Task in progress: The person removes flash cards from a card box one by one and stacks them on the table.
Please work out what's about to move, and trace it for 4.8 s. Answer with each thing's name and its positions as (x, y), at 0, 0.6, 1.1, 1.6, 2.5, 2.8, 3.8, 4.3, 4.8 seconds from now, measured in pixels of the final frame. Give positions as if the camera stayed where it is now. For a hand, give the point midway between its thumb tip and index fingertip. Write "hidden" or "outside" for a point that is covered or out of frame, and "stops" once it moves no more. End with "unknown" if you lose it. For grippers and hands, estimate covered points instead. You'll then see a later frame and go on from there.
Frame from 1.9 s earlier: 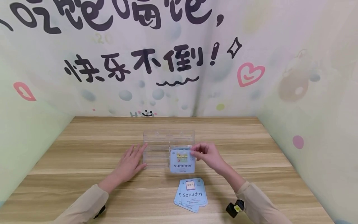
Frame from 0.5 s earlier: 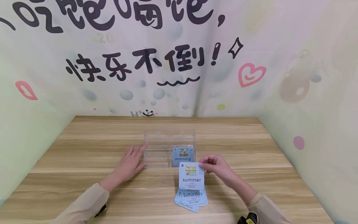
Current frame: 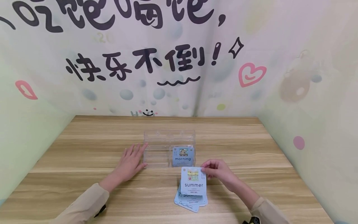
blue "summer" flash card: (194, 181) (193, 189) (194, 191) stops
right hand: (200, 170) (199, 177) (199, 178) (199, 179) (198, 180) (198, 180) (201, 179) (203, 174) (203, 169)

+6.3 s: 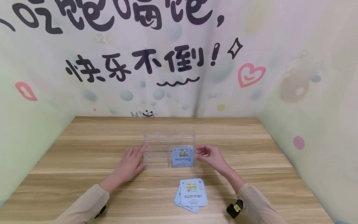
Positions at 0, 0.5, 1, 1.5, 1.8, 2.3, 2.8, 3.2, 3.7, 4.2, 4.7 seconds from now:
blue "morning" flash card: (183, 157) (183, 157) (183, 157) (181, 157) (181, 158) (182, 156) (184, 155) (187, 158) (189, 163) (192, 169) (193, 177)
right hand: (195, 153) (194, 150) (192, 150) (190, 151) (190, 152) (192, 150) (195, 148) (198, 151) (200, 156) (202, 160) (202, 168)

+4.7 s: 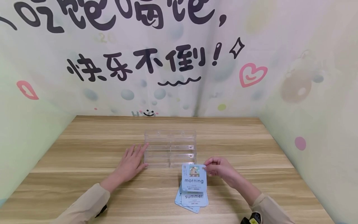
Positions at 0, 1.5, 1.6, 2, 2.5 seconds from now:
blue "morning" flash card: (194, 177) (193, 190) stops
right hand: (203, 168) (201, 179) stops

